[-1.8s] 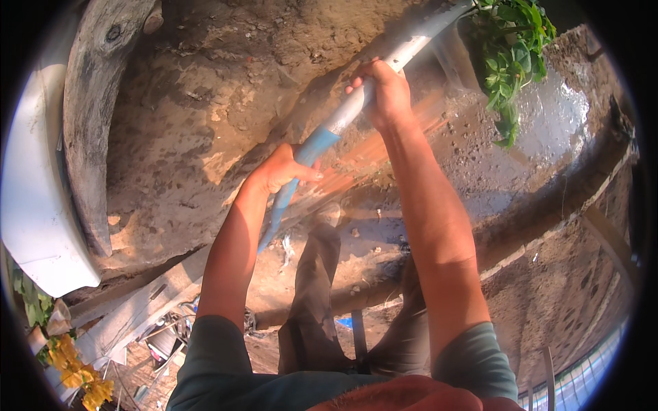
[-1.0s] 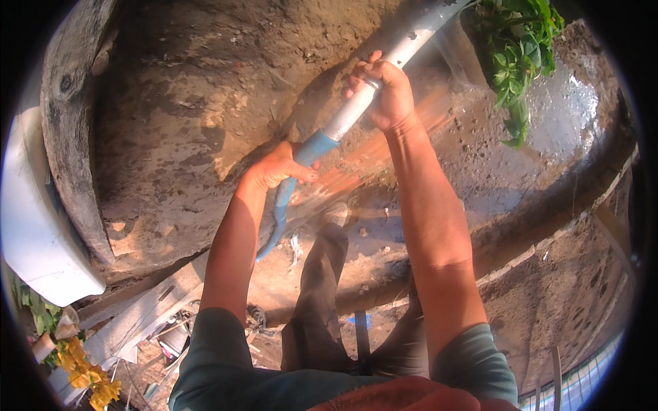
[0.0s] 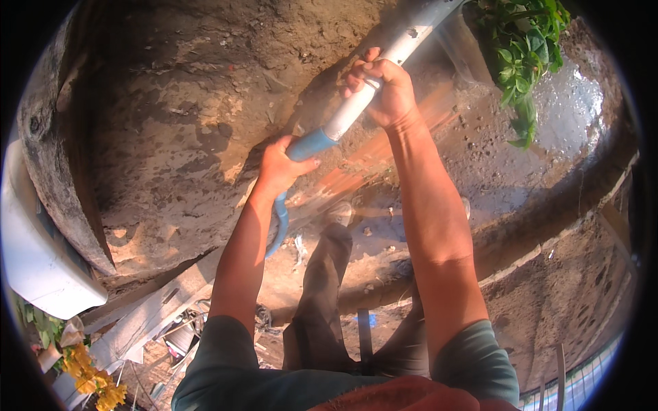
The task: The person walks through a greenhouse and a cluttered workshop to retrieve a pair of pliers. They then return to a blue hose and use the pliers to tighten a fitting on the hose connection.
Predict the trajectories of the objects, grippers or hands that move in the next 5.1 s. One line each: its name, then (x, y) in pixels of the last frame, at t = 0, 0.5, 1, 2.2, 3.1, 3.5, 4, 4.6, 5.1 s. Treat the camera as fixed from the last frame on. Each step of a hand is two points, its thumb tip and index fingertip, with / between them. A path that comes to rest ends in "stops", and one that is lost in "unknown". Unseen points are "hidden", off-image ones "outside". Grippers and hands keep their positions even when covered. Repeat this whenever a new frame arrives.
blue hose: (302, 150) (317, 153) (318, 144) (335, 138) (336, 133) (339, 125) (340, 122) (347, 118) (343, 117)
left hand: (318, 162)/(307, 148) (332, 165)/(319, 156) (329, 158)/(315, 149) (339, 149)/(323, 136) (348, 148)/(341, 141) (338, 139)/(326, 124) (347, 138)/(336, 126) (347, 130)/(334, 120) (346, 131)/(329, 111)
right hand: (369, 67)/(373, 59) (367, 61)/(370, 56) (365, 57)/(364, 59) (383, 42)/(379, 45) (385, 45)/(387, 47) (383, 44)/(381, 47) (384, 42)/(384, 47) (388, 43)/(383, 45) (384, 52)/(381, 56)

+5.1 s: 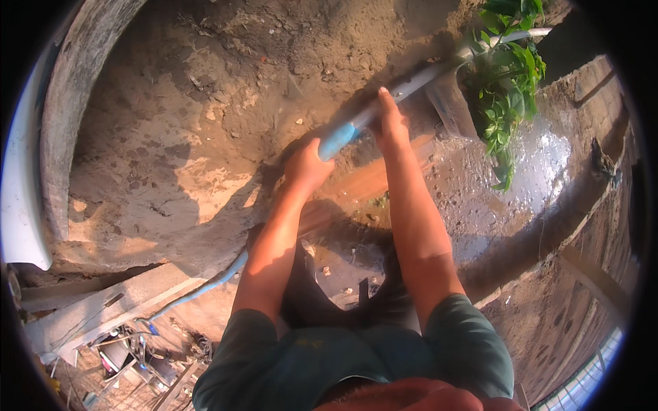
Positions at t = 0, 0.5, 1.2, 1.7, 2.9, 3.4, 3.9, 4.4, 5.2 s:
blue hose: (330, 147) (265, 223) stops
left hand: (331, 160)/(317, 139) (276, 280)/(260, 260) (272, 391)/(273, 389) (256, 396)/(261, 391) (207, 383)/(211, 382) (167, 371)/(172, 370) (172, 379)/(174, 379) (166, 371)/(170, 370) (165, 377)/(166, 377)
right hand: (382, 92)/(377, 97) (436, 263)/(432, 258) (456, 277)/(458, 279) (207, 360)/(211, 354) (144, 335)/(145, 331) (139, 336)/(140, 335) (130, 342)/(131, 339) (129, 339)/(128, 340) (133, 348)/(133, 345)

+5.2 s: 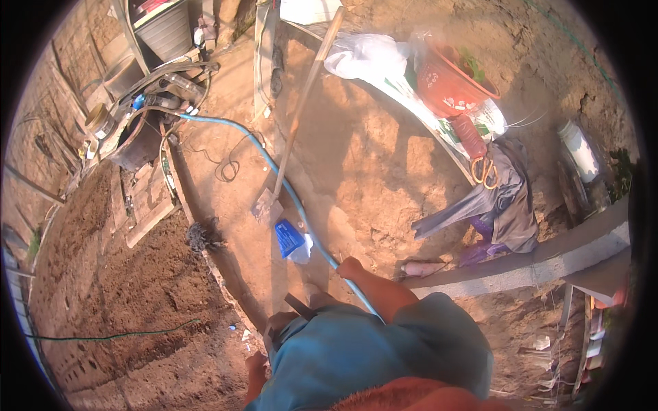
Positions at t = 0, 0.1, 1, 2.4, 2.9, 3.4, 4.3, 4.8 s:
left hand: (261, 351)/(264, 355) (251, 340)/(253, 344) (224, 259)/(225, 260) (191, 247)/(191, 250) (179, 235)/(181, 239) (169, 165)/(170, 170) (186, 86)/(185, 91) (192, 68)/(191, 72)
right hand: (336, 271)/(343, 272) (325, 262)/(332, 264) (377, 235)/(386, 234) (289, 230)/(291, 232) (254, 189)/(255, 191) (242, 112)/(244, 114) (234, 71)/(235, 74) (244, 46)/(245, 47)

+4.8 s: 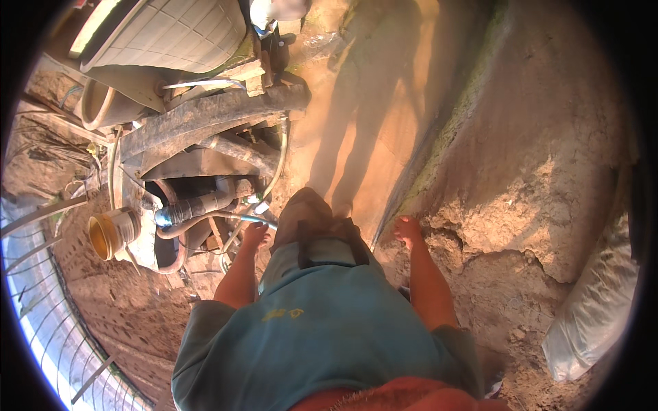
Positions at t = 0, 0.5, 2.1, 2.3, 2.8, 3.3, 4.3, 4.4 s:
left hand: (267, 224)/(266, 224) (307, 100)/(303, 103) outside outside outside outside unknown
right hand: (395, 219)/(395, 221) (416, 159)/(416, 162) outside/(483, 2) outside outside outside unknown

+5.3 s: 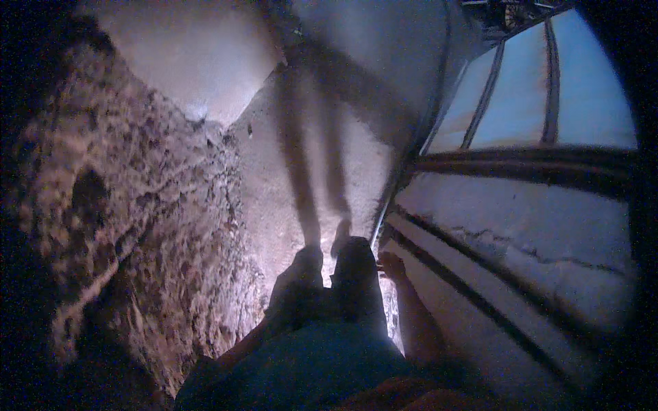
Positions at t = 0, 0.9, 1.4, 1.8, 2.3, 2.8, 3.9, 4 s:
left hand: (302, 282)/(305, 284) (287, 88)/(290, 98) (300, 9)/(301, 21) outside outside outside outside outside
right hand: (383, 255)/(377, 254) (434, 44)/(435, 49) (441, 33)/(445, 37) outside outside outside unknown

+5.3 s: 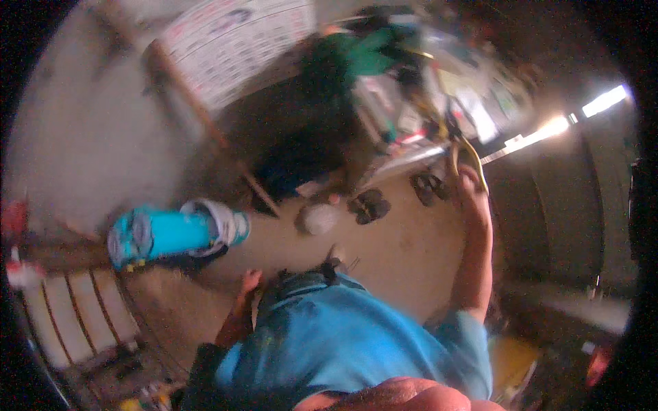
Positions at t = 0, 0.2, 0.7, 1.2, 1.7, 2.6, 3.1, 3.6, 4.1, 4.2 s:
yellow-handled pliers: (462, 149) (403, 183) (220, 281) (174, 322) (183, 279) (100, 298) (93, 271) (113, 239) (112, 215) (106, 201)
left hand: (258, 268)/(260, 269) (282, 251)/(283, 246) (208, 278)/(222, 274) (171, 322)/(176, 315) (239, 374)/(242, 373) (137, 341)/(139, 340) (126, 320)/(128, 321) (103, 284)/(106, 285) (97, 251)/(100, 253) (95, 244)/(98, 247)
right hand: (458, 174)/(456, 166) (403, 210)/(402, 200) (230, 277)/(230, 272) (181, 329)/(185, 323) (187, 283)/(187, 281) (99, 299)/(103, 299) (92, 273)/(95, 271) (113, 242)/(114, 243) (110, 216)/(113, 214) (105, 203)/(107, 203)

